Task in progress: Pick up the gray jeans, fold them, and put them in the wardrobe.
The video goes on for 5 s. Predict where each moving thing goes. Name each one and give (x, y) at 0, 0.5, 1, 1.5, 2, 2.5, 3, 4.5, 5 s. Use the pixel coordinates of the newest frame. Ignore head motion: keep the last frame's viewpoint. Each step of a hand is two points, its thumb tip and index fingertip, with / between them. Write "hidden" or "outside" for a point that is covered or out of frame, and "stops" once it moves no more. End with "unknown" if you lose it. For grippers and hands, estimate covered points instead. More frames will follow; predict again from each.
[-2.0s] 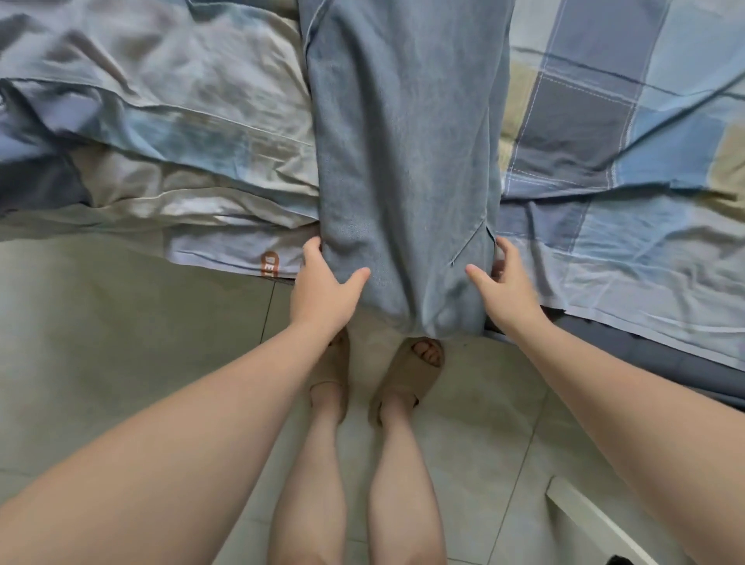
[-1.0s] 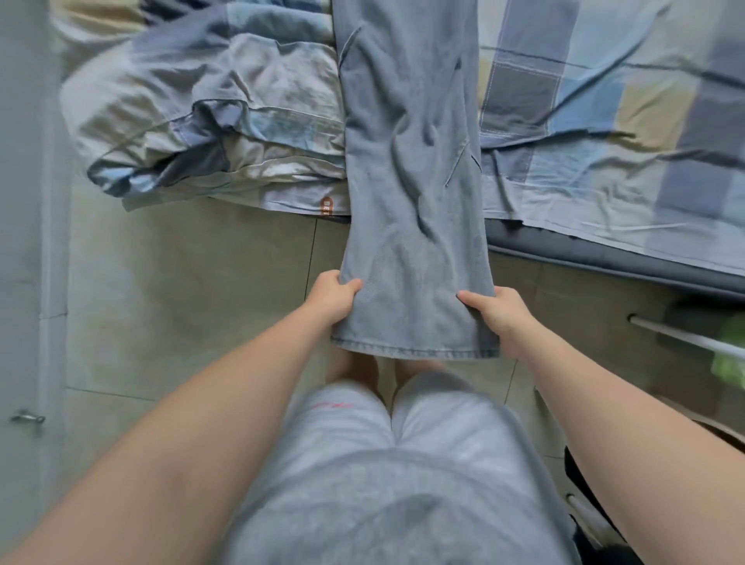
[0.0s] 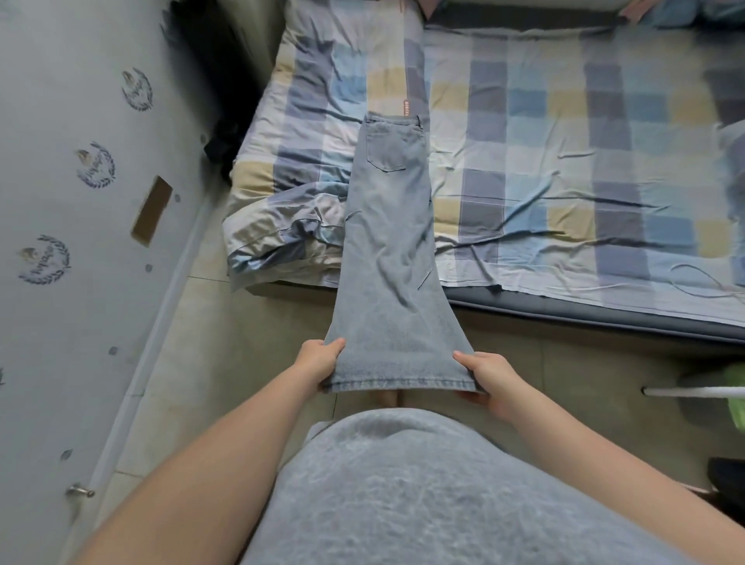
gray jeans: (390, 245) (397, 346) (398, 296) (392, 199) (394, 205) (396, 216) (397, 238) (398, 180) (402, 184)
left hand: (344, 341)/(342, 353) (352, 487)/(346, 497) (351, 354)/(358, 363) (352, 187)/(358, 187) (372, 165)/(374, 164) (376, 213)/(381, 223) (365, 292)/(355, 299) (362, 187)/(361, 184) (384, 156)/(371, 153)
right hand: (451, 357)/(448, 361) (465, 509)/(464, 513) (470, 368)/(467, 372) (455, 190)/(455, 190) (440, 170)/(434, 171) (431, 218)/(424, 226) (426, 293)/(424, 301) (447, 190)/(445, 185) (429, 156)/(430, 161)

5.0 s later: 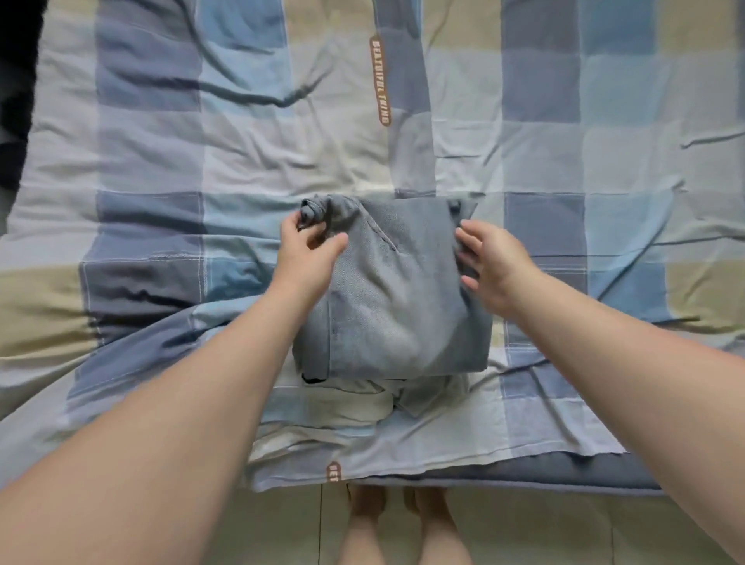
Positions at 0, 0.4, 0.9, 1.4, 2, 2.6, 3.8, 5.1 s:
gray jeans: (393, 289) (381, 290) (392, 290) (401, 344) outside hidden hidden outside
left hand: (344, 234)/(310, 214) (360, 280)/(335, 236) (362, 277)/(292, 240) (364, 346)/(319, 312) outside unknown
right hand: (454, 225)/(450, 222) (406, 283)/(428, 248) (416, 285)/(435, 274) (441, 331)/(440, 322) outside unknown

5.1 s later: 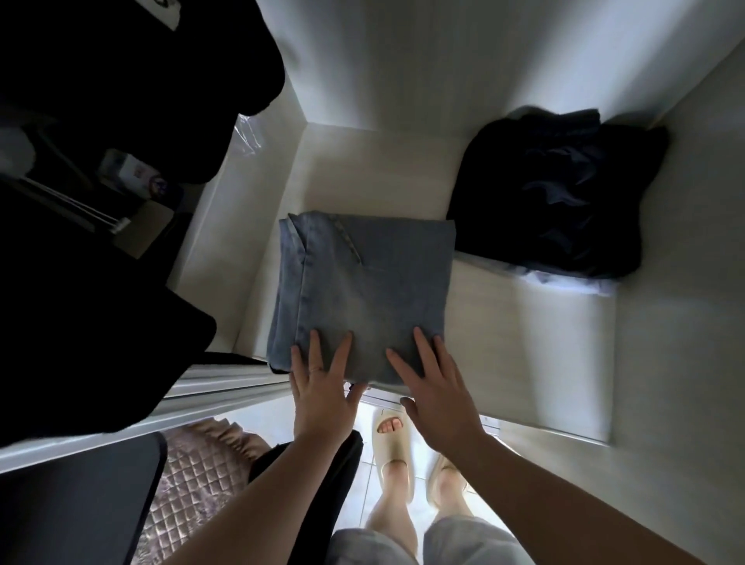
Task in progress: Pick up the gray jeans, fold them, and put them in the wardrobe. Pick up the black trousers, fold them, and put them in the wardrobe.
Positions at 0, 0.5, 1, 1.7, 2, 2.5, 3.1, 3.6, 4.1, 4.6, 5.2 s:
gray jeans: (364, 297) (359, 229) (373, 183) (363, 175) (363, 175) (363, 175) (363, 175) (363, 175) (363, 175) hidden hidden
black trousers: (326, 489) (326, 489) (326, 489) (326, 489) (326, 489) (326, 489) (326, 489) outside outside hidden hidden
left hand: (368, 379)/(346, 332) (352, 295)/(340, 253) (368, 246)/(356, 206) (411, 381)/(390, 338) (434, 462)/(413, 399) outside outside outside unknown
right hand: (403, 400)/(391, 348) (390, 300)/(384, 261) (406, 249)/(402, 208) (451, 386)/(468, 338) (479, 461)/(493, 399) outside outside outside unknown

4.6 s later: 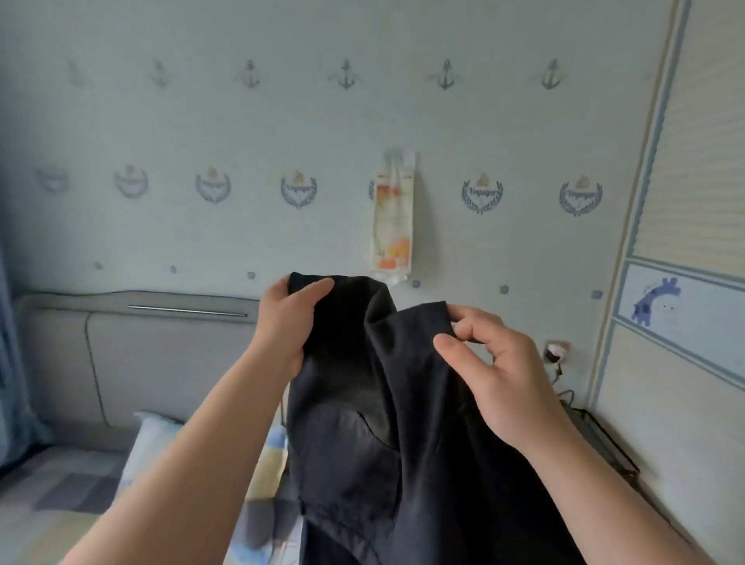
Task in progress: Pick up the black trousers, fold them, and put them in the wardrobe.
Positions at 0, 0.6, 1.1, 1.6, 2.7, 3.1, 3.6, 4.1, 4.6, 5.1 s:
black trousers: (402, 448) outside outside outside outside outside outside (103, 538) outside (34, 562)
left hand: (333, 284)/(328, 290) outside outside outside outside outside (104, 543)/(26, 522) (98, 526)/outside outside outside
right hand: (438, 339)/(445, 363) outside/(15, 414) outside outside (6, 483)/outside outside (66, 483)/(59, 479) (45, 417)/(46, 407) (52, 464)/(37, 460) (52, 551)/outside

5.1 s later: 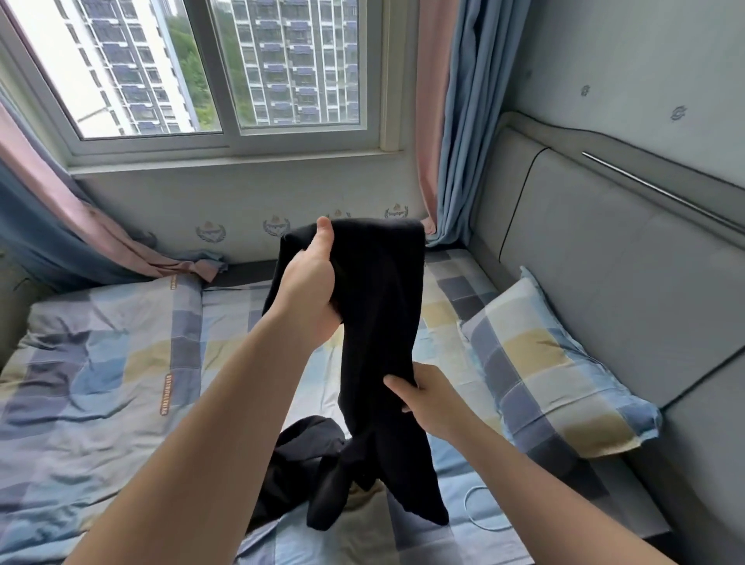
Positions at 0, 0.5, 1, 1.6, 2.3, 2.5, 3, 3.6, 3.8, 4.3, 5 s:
black trousers: (372, 373) (407, 423) (400, 428) (375, 416) (384, 459) (362, 450) (347, 416) (391, 475) (407, 483) (362, 464) (340, 461)
left hand: (331, 215)/(352, 239) (407, 372)/(406, 353) (383, 365)/(394, 365) (361, 327)/(362, 327) (394, 414)/(397, 410) (357, 383)/(362, 384) (309, 356)/(317, 366) (350, 373)/(352, 363) (367, 395)/(377, 390) (335, 364)/(352, 363) (254, 400)/(248, 395)
right hand: (387, 372)/(381, 381) (405, 298)/(400, 305) (412, 327)/(404, 302) (401, 413)/(413, 432) (398, 361)/(385, 353) (393, 354)/(387, 337) (374, 403)/(369, 390) (388, 388)/(373, 397) (387, 391)/(376, 401) (395, 420)/(402, 427) (477, 432)/(467, 430)

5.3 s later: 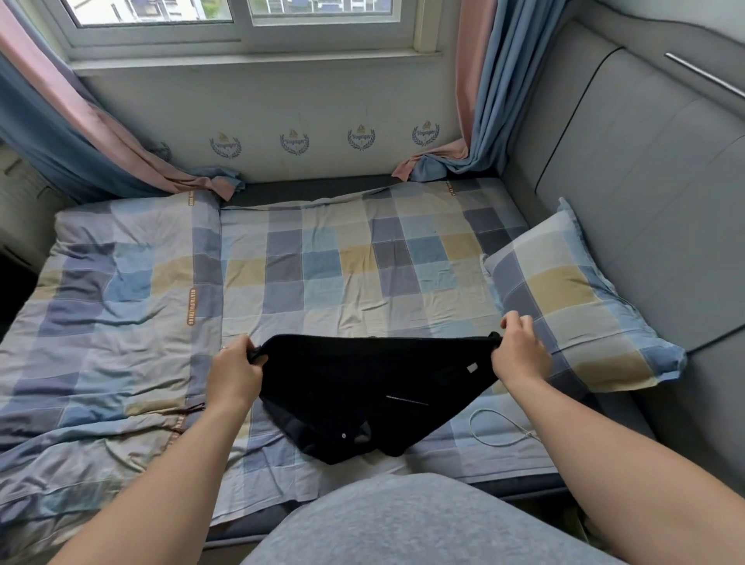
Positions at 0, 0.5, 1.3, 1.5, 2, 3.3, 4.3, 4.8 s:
black trousers: (363, 390) (354, 408) (348, 383) (349, 367) (333, 193) outside outside outside
left hand: (257, 359)/(250, 361) (232, 406)/(235, 396) (243, 367)/(244, 361) (231, 333)/(224, 341) (117, 32)/(113, 50) outside unknown
right hand: (512, 349)/(504, 333) (490, 355)/(474, 328) (476, 320)/(477, 325) (478, 291)/(478, 297) outside outside outside unknown

